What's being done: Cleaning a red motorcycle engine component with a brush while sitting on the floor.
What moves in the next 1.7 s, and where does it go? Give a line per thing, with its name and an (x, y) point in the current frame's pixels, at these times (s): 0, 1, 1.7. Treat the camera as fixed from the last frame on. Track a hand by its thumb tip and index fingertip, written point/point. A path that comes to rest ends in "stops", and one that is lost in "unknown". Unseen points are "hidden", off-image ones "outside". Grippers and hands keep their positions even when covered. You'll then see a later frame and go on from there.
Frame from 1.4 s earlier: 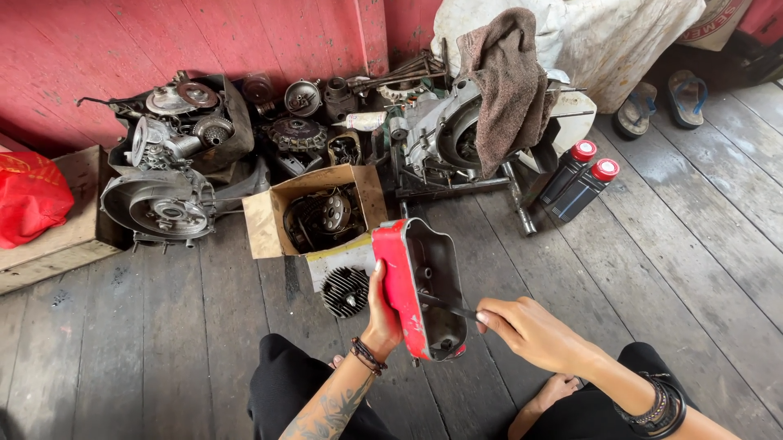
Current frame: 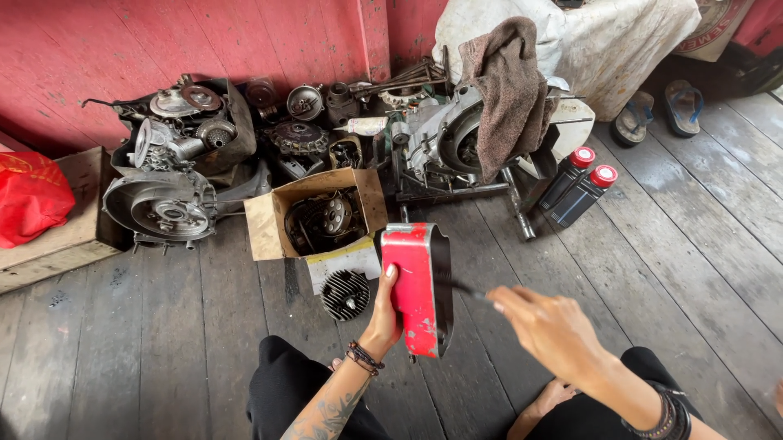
small black brush: (469, 291) (467, 299) (457, 317)
left hand: (392, 269)/(411, 260) (395, 274)/(420, 275) (371, 277)/(394, 274)
right hand: (507, 307)/(497, 297) (505, 311)/(498, 303) (502, 334)/(497, 327)

